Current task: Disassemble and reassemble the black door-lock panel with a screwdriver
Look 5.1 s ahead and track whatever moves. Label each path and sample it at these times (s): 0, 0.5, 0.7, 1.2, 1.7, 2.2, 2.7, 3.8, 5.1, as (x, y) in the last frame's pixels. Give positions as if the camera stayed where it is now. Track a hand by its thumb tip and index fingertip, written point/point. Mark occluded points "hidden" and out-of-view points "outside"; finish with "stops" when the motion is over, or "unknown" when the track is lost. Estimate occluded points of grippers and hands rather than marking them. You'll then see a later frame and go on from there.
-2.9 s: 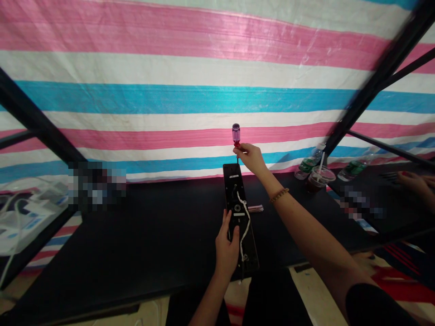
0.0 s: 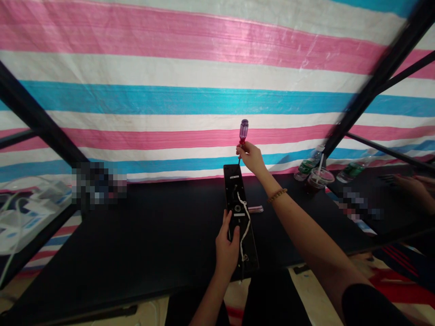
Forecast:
purple-handled screwdriver: (242, 142) (247, 143) (250, 144) (239, 146) (238, 140) (255, 143) (280, 187) hidden (268, 208)
left hand: (236, 226)/(231, 211) (236, 226)/(231, 211) (236, 226)/(231, 211) (235, 227)/(231, 212) (236, 227)/(231, 211) (235, 227)/(231, 212) (224, 212)/(222, 202) (219, 239)/(220, 229) (237, 209)/(238, 204)
right hand: (237, 149)/(237, 148) (242, 146)/(240, 149) (245, 146)/(243, 148) (235, 150)/(235, 152) (237, 148)/(235, 150) (249, 146)/(248, 151) (265, 193)/(262, 194) (245, 187)/(245, 178) unknown

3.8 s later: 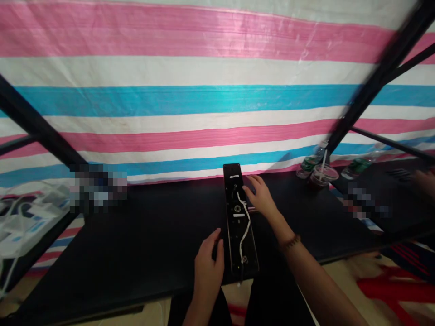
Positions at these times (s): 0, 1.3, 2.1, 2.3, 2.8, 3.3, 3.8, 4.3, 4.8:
flat black lock cover plate: (239, 219) hidden (313, 219) stops
white connector cable: (247, 227) (247, 227) (247, 227) (247, 227) (247, 227) hidden hidden hidden (282, 207)
small metal plate with a hole: hidden (240, 214) (226, 242) (224, 244) stops
left hand: (219, 241)/(221, 230) (238, 210)/(239, 204) (222, 238)/(224, 231) (223, 239)/(224, 232) (225, 179)/(226, 179) (225, 179)/(228, 183) (213, 187)/(207, 174) (245, 229)/(234, 211) (242, 227)/(231, 213)

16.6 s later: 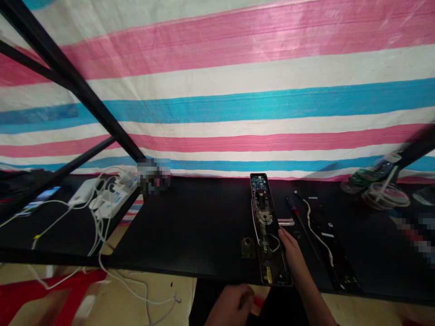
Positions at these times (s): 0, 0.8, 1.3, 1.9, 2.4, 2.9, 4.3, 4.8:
left hand: (251, 297)/(256, 301) (258, 239)/(270, 241) (256, 235)/(279, 249) (259, 238)/(276, 248) stops
right hand: (278, 230)/(275, 227) (277, 230)/(271, 225) (279, 234)/(273, 228) (282, 238)/(274, 231) stops

